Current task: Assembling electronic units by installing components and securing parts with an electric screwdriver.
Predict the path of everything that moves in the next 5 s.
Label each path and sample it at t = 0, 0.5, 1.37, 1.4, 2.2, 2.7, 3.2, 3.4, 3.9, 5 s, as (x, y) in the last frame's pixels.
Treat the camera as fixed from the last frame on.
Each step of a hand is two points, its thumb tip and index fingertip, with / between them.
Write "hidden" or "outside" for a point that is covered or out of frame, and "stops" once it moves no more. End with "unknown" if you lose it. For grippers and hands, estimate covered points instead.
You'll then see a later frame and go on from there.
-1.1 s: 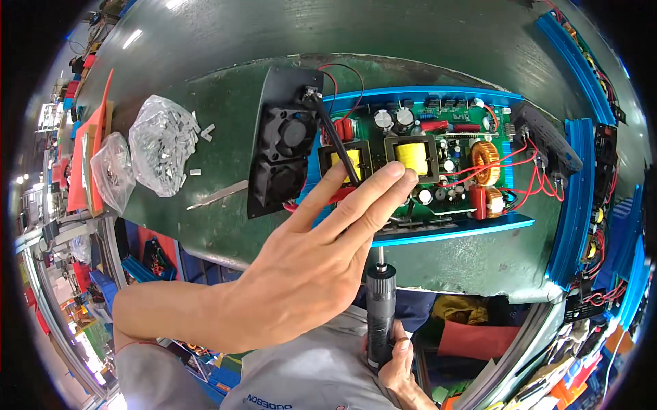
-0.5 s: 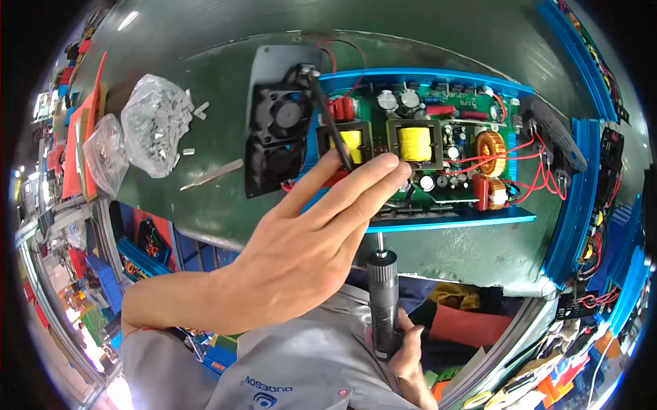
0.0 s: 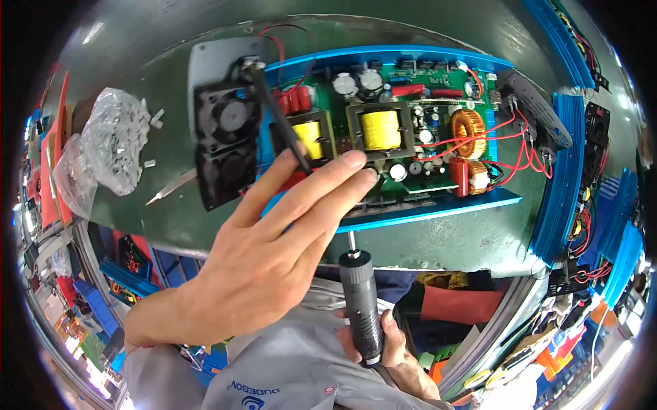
black electric screwdriver: (361, 302) (401, 284) (326, 273) (326, 273) (324, 280) (321, 281) (337, 293) (342, 297) (342, 299) (451, 295)
blue inverter chassis with circuit board and fan panel: (388, 138) (366, 161) (352, 213) (354, 212) (346, 189) (355, 167) (392, 151) (389, 141) (387, 141) (385, 133)
left hand: (314, 236)/(336, 204) (222, 226)/(225, 206) (266, 204)/(274, 186) (273, 202)/(282, 185) (283, 183)/(289, 178) (277, 172)/(278, 167) (292, 210)/(289, 202) (295, 212)/(291, 205) (292, 229)/(301, 214) (404, 62)/(327, 61)
right hand: (391, 308)/(328, 310) (420, 306)/(385, 282) (351, 307)/(343, 285) (350, 307)/(342, 285) (352, 310)/(337, 285) (357, 301)/(326, 293) (366, 305)/(313, 307) (374, 307)/(314, 311) (376, 312)/(316, 313) (449, 319)/(430, 287)

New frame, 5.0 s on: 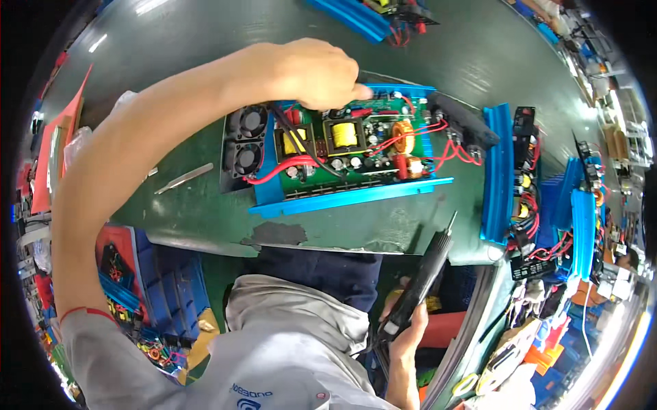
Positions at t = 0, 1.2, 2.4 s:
blue inverter chassis with circuit board and fan panel: (349, 146) (367, 165) (367, 157)
left hand: (361, 95)/(312, 96) (358, 201)/(373, 229) (244, 2)/(242, 32)
right hand: (420, 305)/(399, 283) (460, 228)/(483, 197) (464, 220)/(477, 209)

